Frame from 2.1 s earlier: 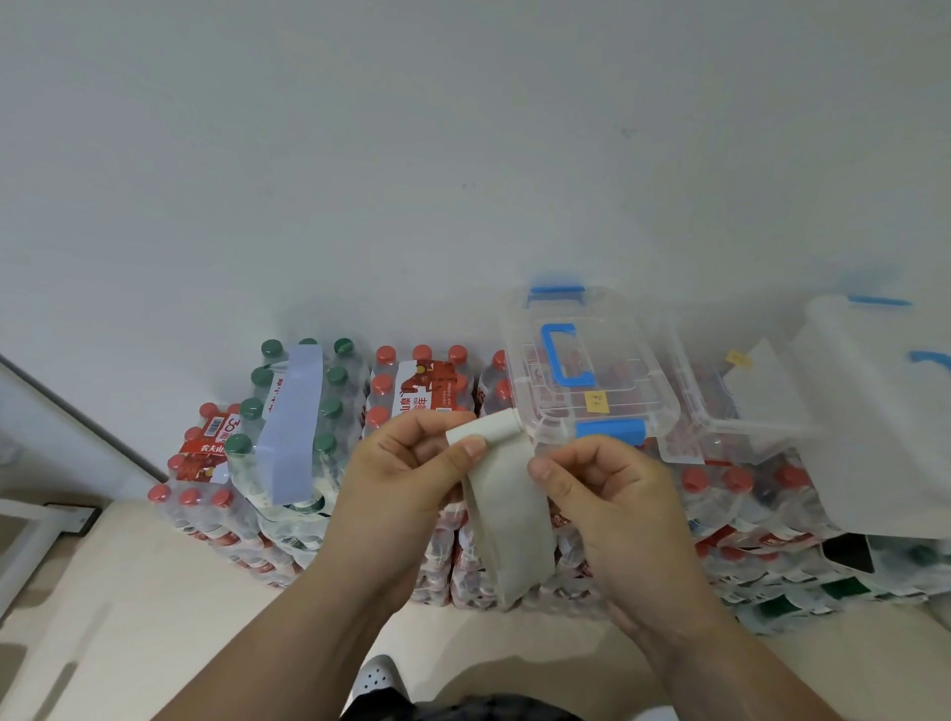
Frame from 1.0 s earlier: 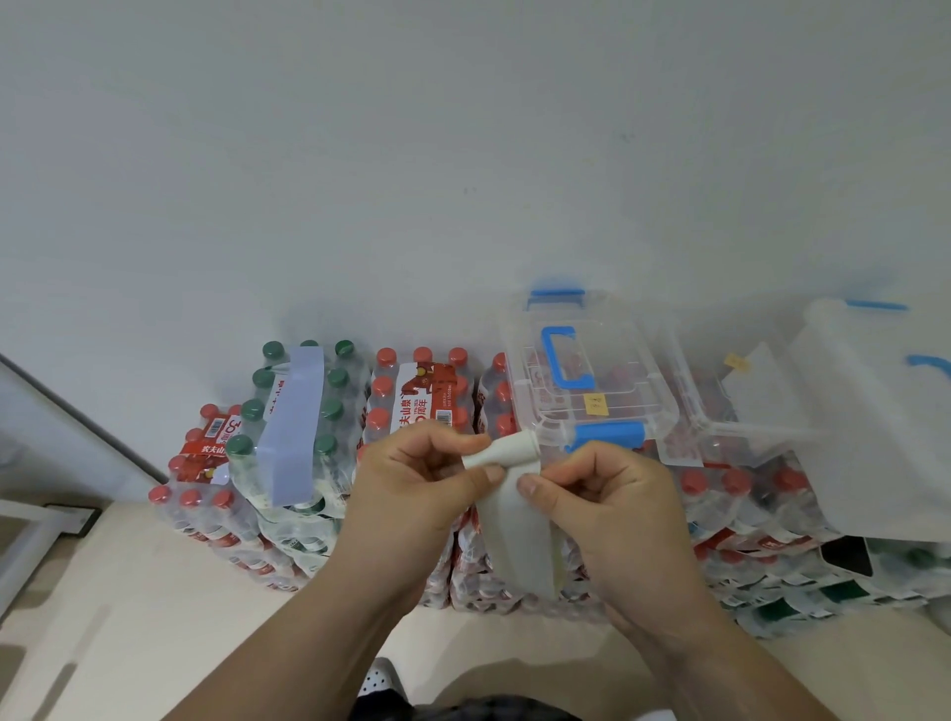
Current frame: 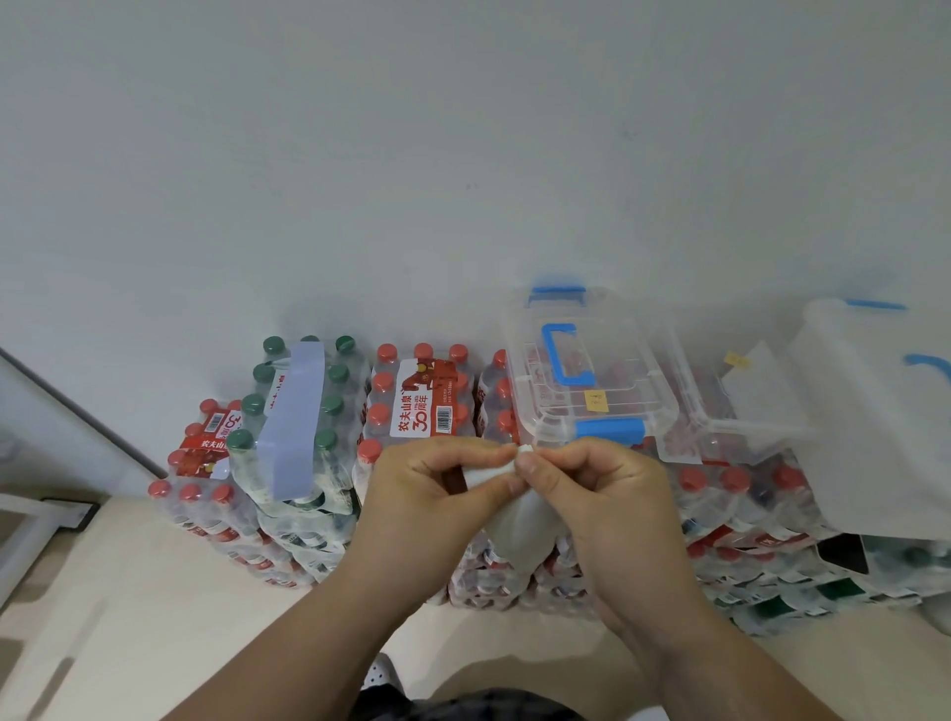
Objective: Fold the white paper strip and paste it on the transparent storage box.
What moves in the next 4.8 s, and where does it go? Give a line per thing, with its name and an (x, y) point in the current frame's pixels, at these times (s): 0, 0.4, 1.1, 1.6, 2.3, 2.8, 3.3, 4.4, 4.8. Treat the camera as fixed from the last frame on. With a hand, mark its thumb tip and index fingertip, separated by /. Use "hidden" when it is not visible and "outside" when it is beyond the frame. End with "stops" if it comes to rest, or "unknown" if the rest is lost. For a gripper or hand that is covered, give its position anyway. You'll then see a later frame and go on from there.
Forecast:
white strip: (516, 502) (514, 475) (515, 482) (518, 479) (523, 494) (529, 489) (529, 494) (527, 460) (543, 395)
left hand: (527, 477)/(524, 450) (497, 451)/(509, 424) (506, 473)/(512, 440) (509, 472)/(513, 441) (513, 463)/(513, 444) (518, 472)/(516, 446) (517, 471)/(520, 452) (515, 470)/(512, 447) (533, 393)/(537, 381)
right hand: (526, 457)/(516, 456) (535, 444)/(533, 442) (535, 456)/(539, 458) (535, 464)/(541, 465) (542, 467)/(544, 467) (546, 466)/(549, 469) (543, 472)/(555, 479) (546, 452)/(550, 461) (563, 396)/(585, 387)

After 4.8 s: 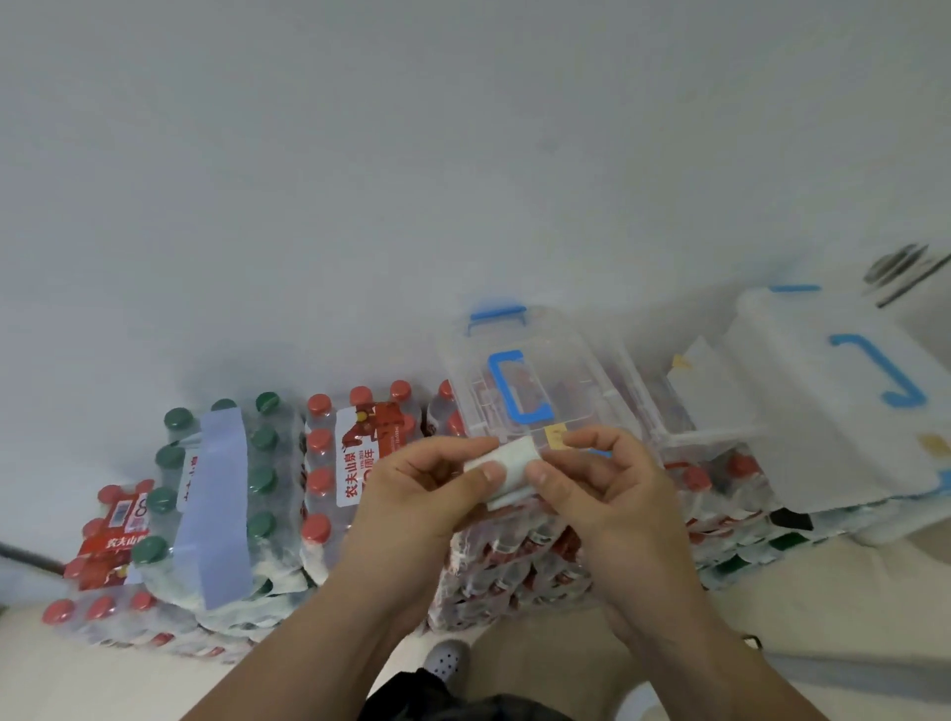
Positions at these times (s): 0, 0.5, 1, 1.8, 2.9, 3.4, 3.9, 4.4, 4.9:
white strip: (510, 470) (583, 394) (685, 396) (829, 414) (763, 452) (721, 446) (711, 444) stops
left hand: (499, 475)/(499, 452) (589, 416)/(617, 352) (685, 426)/(724, 369) (833, 448)/(863, 402) (691, 443)/(693, 423) (652, 447)/(663, 435) (667, 433)/(653, 427) (681, 411)/(676, 405) (666, 418)/(681, 401)
right hand: (533, 473)/(553, 447) (594, 394)/(597, 380) (702, 385)/(716, 373) (863, 407)/(825, 412) (766, 439)/(759, 446) (728, 439)/(714, 434) (718, 439)/(701, 435) (718, 432)/(709, 432) (713, 433)/(708, 428)

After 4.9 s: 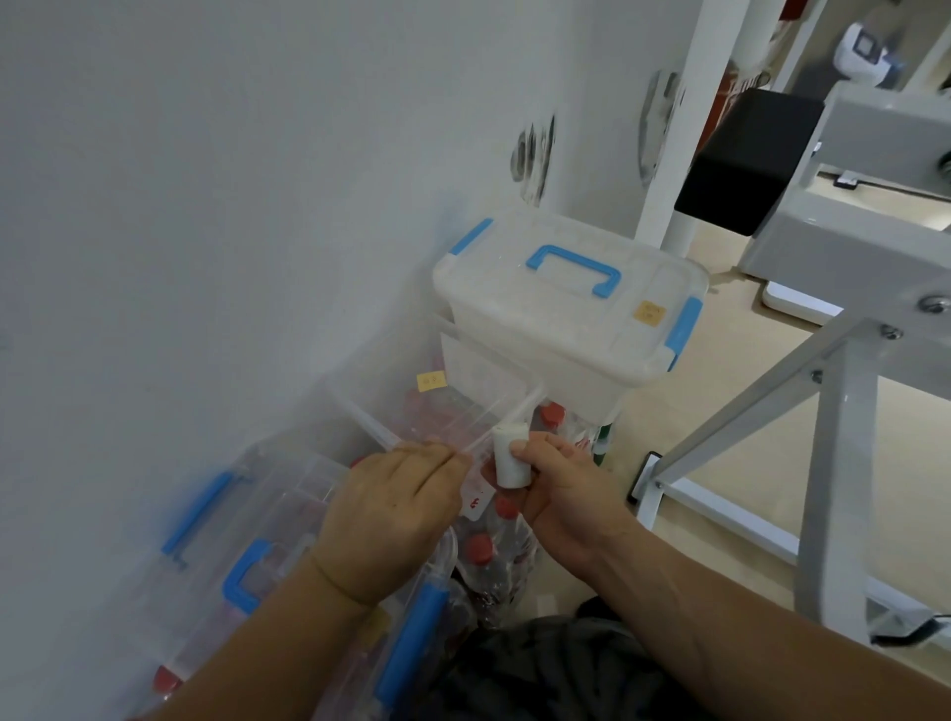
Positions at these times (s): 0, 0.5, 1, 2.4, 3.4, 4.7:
white strip: (513, 455) (512, 458) (512, 468) (524, 448) (374, 526) (392, 444)
clear plastic lid with yellow sticker: (431, 382) (439, 384) (438, 390) (294, 397) (298, 567) (332, 544)
left hand: (457, 481)/(455, 452) (440, 472)/(441, 450) (446, 483)/(439, 466) (85, 437)/(131, 422) (188, 602)/(112, 576) (438, 467)/(337, 399)
right hand: (506, 447)/(499, 441) (503, 460)/(511, 455) (501, 471)/(503, 444) (507, 453)/(528, 462) (358, 542)/(375, 533) (385, 443)/(399, 438)

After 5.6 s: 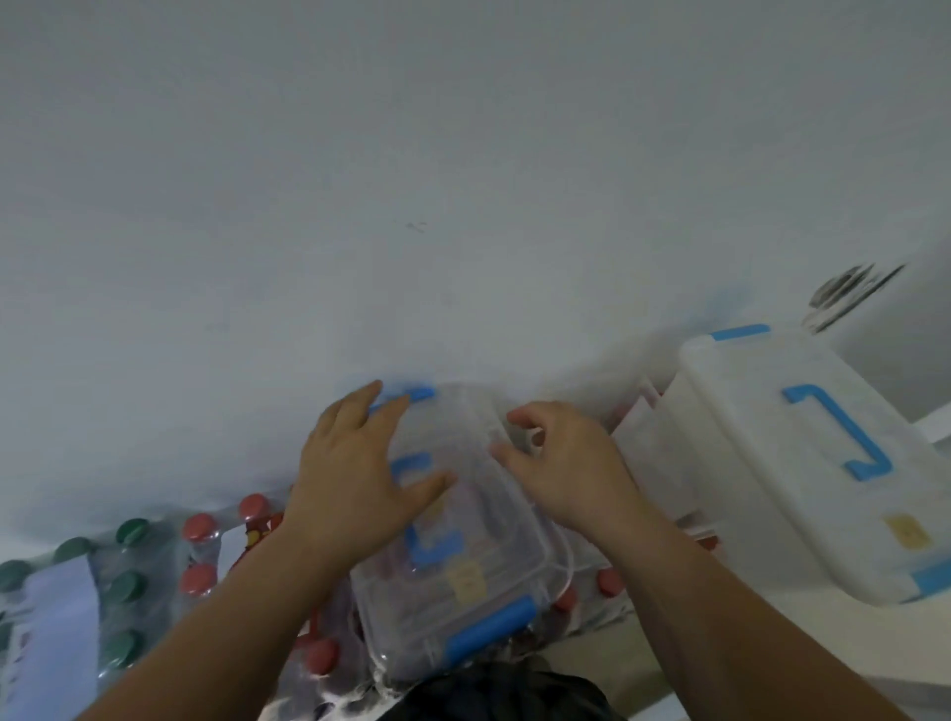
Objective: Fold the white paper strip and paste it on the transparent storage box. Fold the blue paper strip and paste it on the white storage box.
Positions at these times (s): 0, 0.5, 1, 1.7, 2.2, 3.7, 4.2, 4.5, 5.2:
clear plastic lid with yellow sticker: (453, 498) (431, 499) (435, 491) (592, 432) (611, 449) (619, 458) stops
left hand: (461, 474)/(406, 388) (375, 536)/(325, 443) (349, 503)/(351, 441) (545, 431)/(533, 327) (609, 492)/(592, 400) (626, 518)/(625, 389) (651, 492)/(638, 385) (676, 464)/(645, 373) (310, 563)/(266, 477)
right hand: (489, 440)/(507, 415) (451, 485)/(493, 438) (402, 539)/(425, 473) (671, 498)/(675, 518) (671, 503)/(653, 523) (605, 499)/(644, 440) (614, 502)/(645, 438) (602, 499)/(640, 435) (349, 529)/(361, 433)

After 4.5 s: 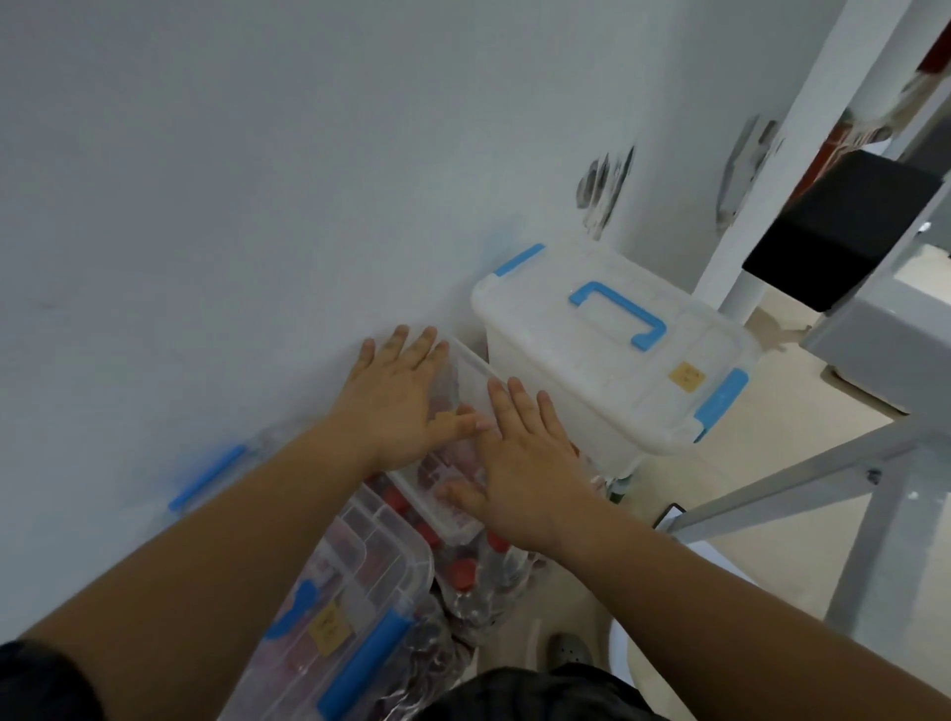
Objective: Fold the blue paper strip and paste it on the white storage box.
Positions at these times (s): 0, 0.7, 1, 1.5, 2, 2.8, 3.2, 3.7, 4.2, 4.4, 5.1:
left hand: (482, 412)/(446, 334) (126, 716)/(47, 648) outside outside outside outside outside outside outside outside outside
right hand: (440, 473)/(461, 394) (120, 671)/(133, 546) outside outside outside outside outside outside outside outside outside

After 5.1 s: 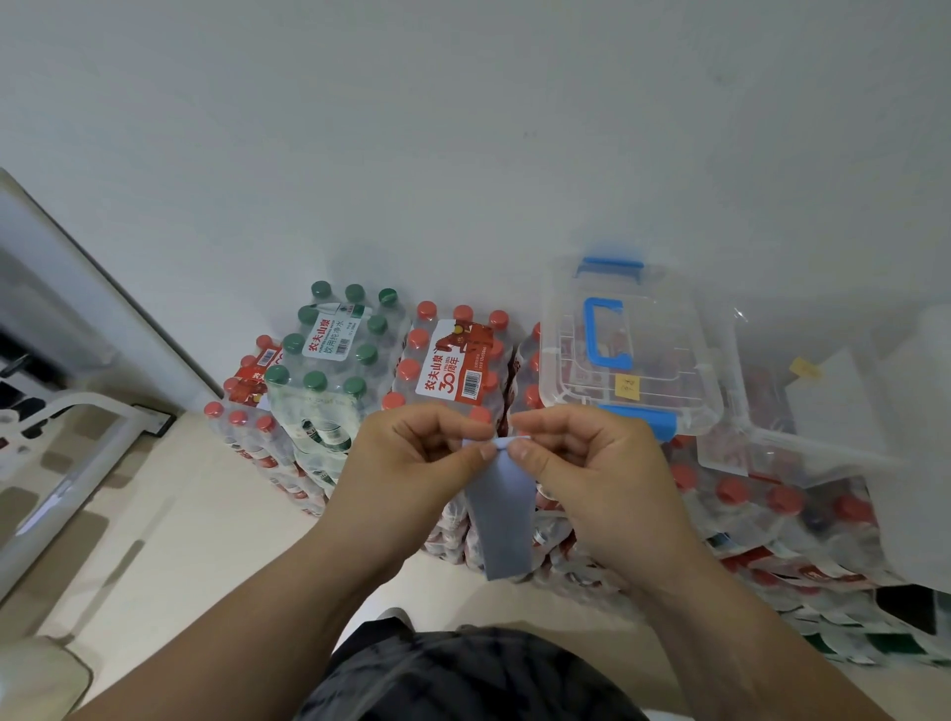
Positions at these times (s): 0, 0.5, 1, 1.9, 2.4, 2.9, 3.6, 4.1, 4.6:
left hand: (489, 447)/(494, 438) (495, 448)/(505, 442) (494, 454)/(501, 440) (498, 448)/(504, 447) (491, 460)/(502, 461) (493, 454)/(508, 429) (490, 462)/(505, 451) (492, 454)/(512, 449) (493, 471)/(502, 458)
right hand: (512, 445)/(510, 418) (518, 447)/(517, 442) (520, 451)/(515, 438) (518, 448)/(513, 450) (513, 459)/(512, 452) (511, 453)/(513, 444) (509, 460)/(505, 451) (509, 463)/(501, 457) (510, 466)/(510, 459)

